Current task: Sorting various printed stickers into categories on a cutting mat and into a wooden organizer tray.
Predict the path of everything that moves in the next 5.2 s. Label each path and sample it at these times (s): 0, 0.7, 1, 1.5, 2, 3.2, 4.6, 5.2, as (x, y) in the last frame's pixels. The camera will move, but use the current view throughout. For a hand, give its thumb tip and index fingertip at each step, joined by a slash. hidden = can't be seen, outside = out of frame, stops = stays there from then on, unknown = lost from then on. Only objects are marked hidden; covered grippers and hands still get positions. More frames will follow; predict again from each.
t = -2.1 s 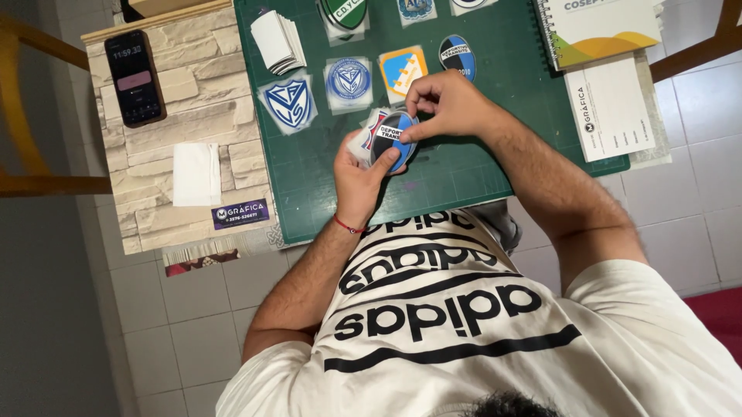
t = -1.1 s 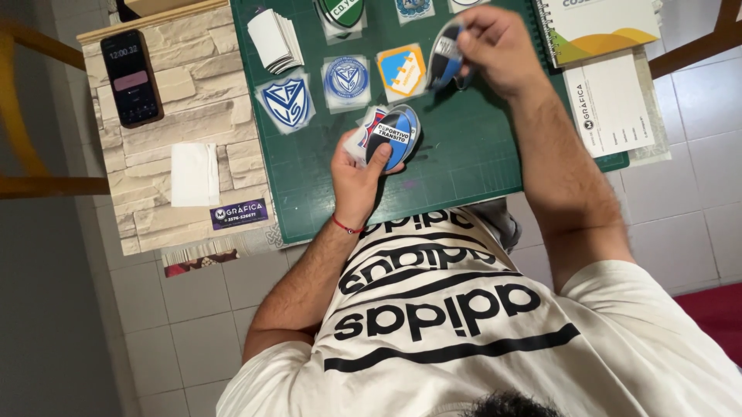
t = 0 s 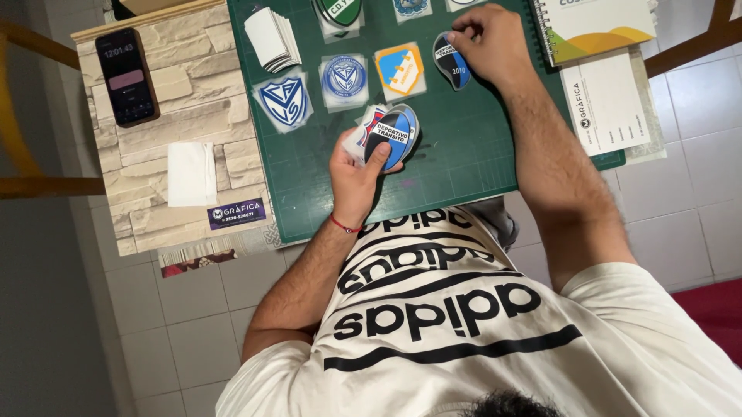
blue-black oval sticker: (392, 137) (392, 136) (387, 137) (386, 134) (388, 133) (462, 41) (452, 51) (452, 51)
blue-grey oval sticker: hidden hidden hidden hidden hidden (382, 132) (382, 131) (393, 117)
left hand: (386, 146)/(370, 132) (386, 146)/(370, 131) (384, 145)/(368, 130) (381, 146)/(364, 132) (382, 146)/(366, 129) (369, 140)/(363, 129) stops
right hand: (450, 33)/(456, 26) (428, 58)/(434, 55) (405, 132)/(409, 119) (403, 124)/(405, 116) (407, 117)/(411, 111) (479, 24)/(479, 2) (395, 132)/(402, 116) (406, 104)/(399, 81)

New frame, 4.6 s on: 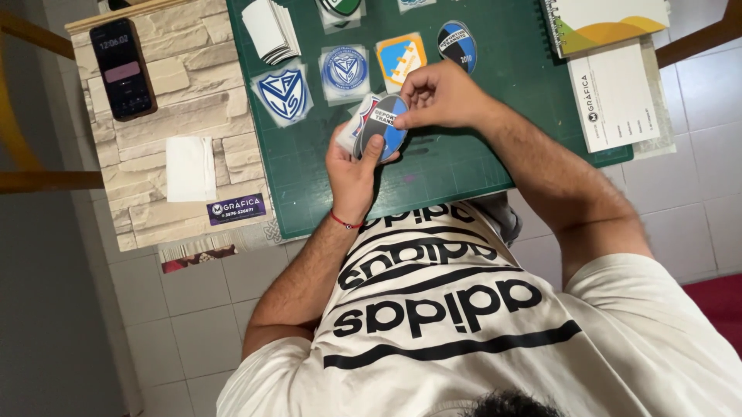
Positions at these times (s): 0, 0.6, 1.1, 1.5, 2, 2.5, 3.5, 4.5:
stack of assorted stickers: (363, 127) (366, 128) (369, 128) (370, 128) (369, 129) (368, 128) (391, 133) (388, 129)
blue-grey oval sticker: (384, 125) (395, 111) (445, 61) (468, 43) (458, 48) (458, 44) (459, 34) hidden
blue-black oval sticker: hidden hidden (396, 129) (397, 130) (395, 131) (395, 129) (406, 113) (471, 45)
left hand: (377, 137)/(364, 124) (373, 136)/(367, 124) (376, 137)/(368, 126) (377, 137)/(369, 127) (377, 137)/(369, 126) (377, 136)/(367, 126) (398, 151)/(392, 125) (391, 144)/(386, 127)
right hand: (397, 125)/(404, 109) (409, 97)/(401, 73) (453, 34)/(451, 26) (476, 4)/(486, 14) (464, 15)/(466, 6) (432, 45)/(436, 40) (407, 93)/(402, 70) (472, 8)/(478, 0)

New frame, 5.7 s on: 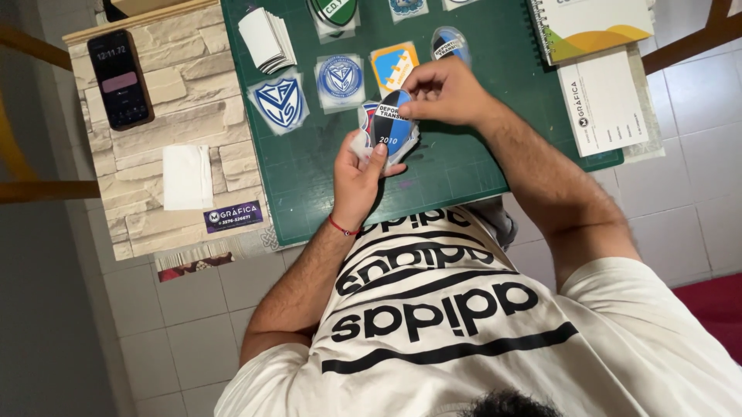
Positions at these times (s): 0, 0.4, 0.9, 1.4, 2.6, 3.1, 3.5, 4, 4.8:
stack of assorted stickers: (380, 132) (381, 132) (382, 135) (384, 134) (388, 134) (396, 155) (387, 169) (377, 164) (368, 162)
blue-black oval sticker: (393, 120) (395, 118) (421, 86) (476, 17) (446, 61) stops
red shield sticker: hidden hidden (380, 132) (387, 133) (385, 134) (392, 152) (393, 159) (410, 150) (416, 137)
left hand: (382, 146)/(377, 132) (381, 145)/(376, 131) (376, 144)/(375, 131) (377, 145)/(375, 132) (381, 146)/(379, 132) (393, 159)/(386, 141) (392, 168)/(377, 136) (378, 164)/(365, 137) (367, 162)/(354, 140)
right hand: (401, 114)/(403, 100) (404, 106)/(407, 97) (433, 68)/(432, 62) outside (461, 13)/(459, 5) (409, 142)/(408, 109) (419, 143)/(419, 126) (433, 133)/(431, 121) (442, 120)/(443, 104)

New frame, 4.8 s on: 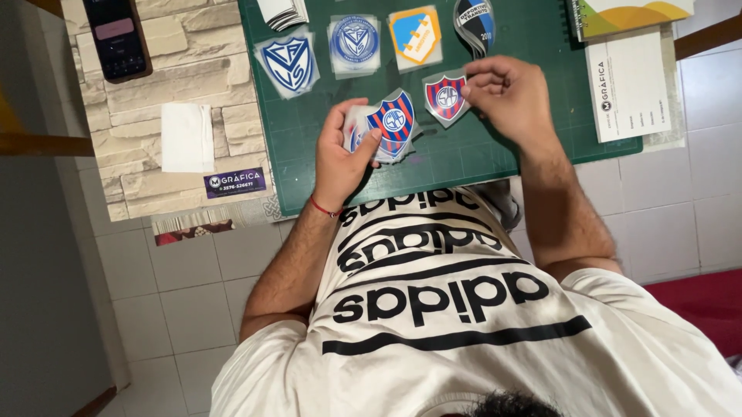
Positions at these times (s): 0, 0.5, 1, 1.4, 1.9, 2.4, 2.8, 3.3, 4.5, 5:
stack of assorted stickers: (380, 131) (384, 131) (387, 133) (386, 138) (380, 136) (355, 128) (333, 123) (336, 123) (326, 127) (321, 125)
blue-red striped shield sticker: (393, 124) (396, 126) (398, 126) (404, 131) (412, 124) (438, 84) (392, 112) (391, 120) stops
blue-red striped shield sticker: hidden hidden hidden hidden (393, 142) (368, 124) (345, 117) (348, 119) (342, 126) (349, 121)
left hand: (380, 130)/(367, 106) (382, 131)/(371, 107) (385, 132)/(377, 107) (388, 137)/(380, 105) (391, 139)/(377, 107) (358, 127)/(336, 105) (334, 122)/(306, 102) (337, 124)/(310, 104) (333, 125)/(313, 100) (332, 123)/(310, 99)
right hand: (461, 91)/(464, 74) (460, 94)/(463, 74) (446, 102)/(447, 77) (422, 112)/(422, 99) (420, 113)/(428, 96) (452, 68)/(458, 55) (399, 101)/(398, 91) (426, 101)/(423, 83) (348, 116)/(350, 94) (358, 99)/(364, 94)

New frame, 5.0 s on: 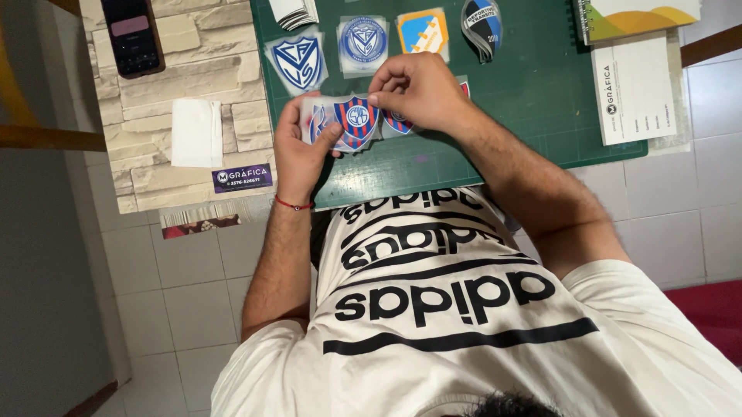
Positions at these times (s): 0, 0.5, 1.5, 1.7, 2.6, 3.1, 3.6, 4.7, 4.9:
blue-red striped shield sticker: (357, 120) (397, 93) (399, 110) (398, 106) (398, 106) (398, 106) hidden hidden hidden
blue-red striped shield sticker: hidden (341, 119) (338, 117) (338, 117) (338, 120) (345, 125) (348, 127) (390, 109) (403, 105)
left hand: (341, 122)/(320, 98) (326, 116)/(304, 98) (321, 114)/(299, 96) (321, 114)/(298, 97) (322, 116)/(298, 95) (327, 119)/(302, 95) (334, 122)/(307, 95) (327, 119)/(305, 101) (321, 114)/(296, 98)
right hand: (367, 99)/(373, 94) (409, 72)/(415, 67) (408, 85)/(413, 76) (432, 109)/(435, 106) (469, 258)/(502, 268) (356, 113)/(349, 72) (352, 115)/(350, 91) (395, 93)/(388, 72) (410, 87)/(404, 66)

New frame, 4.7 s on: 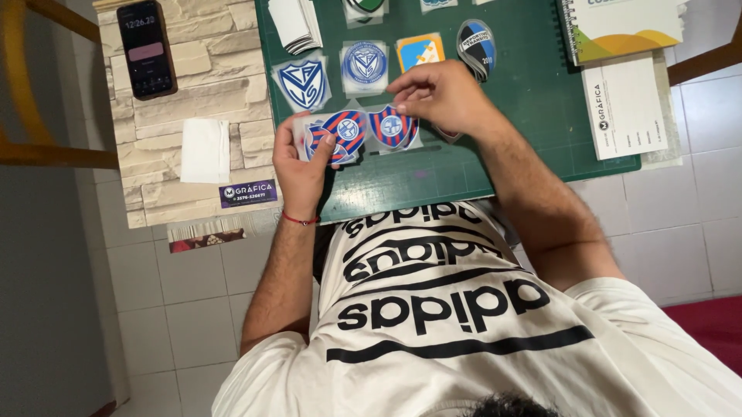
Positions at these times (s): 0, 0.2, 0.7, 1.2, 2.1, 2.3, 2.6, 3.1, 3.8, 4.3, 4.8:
blue-red striped shield sticker: (344, 131) (340, 127) (342, 126) (344, 128) (367, 148) (380, 152) (406, 127) (402, 128) (397, 129) (400, 128) (402, 125)
left hand: (331, 136)/(310, 119) (325, 132)/(303, 117) (327, 133)/(304, 116) (328, 134)/(306, 117) (347, 144)/(326, 118) (341, 142)/(319, 116) (328, 137)/(304, 116) (333, 137)/(310, 120) (332, 137)/(308, 116) (334, 137)/(309, 116) (339, 139)/(316, 120)
right hand: (396, 111)/(389, 92) (411, 106)/(405, 87) (405, 115)/(402, 96) (406, 115)/(404, 95) (365, 137)/(351, 111) (377, 143)/(360, 115) (406, 117)/(388, 91) (409, 112)/(391, 106) (406, 125)/(400, 112) (407, 134)/(408, 119) (390, 135)/(392, 116)

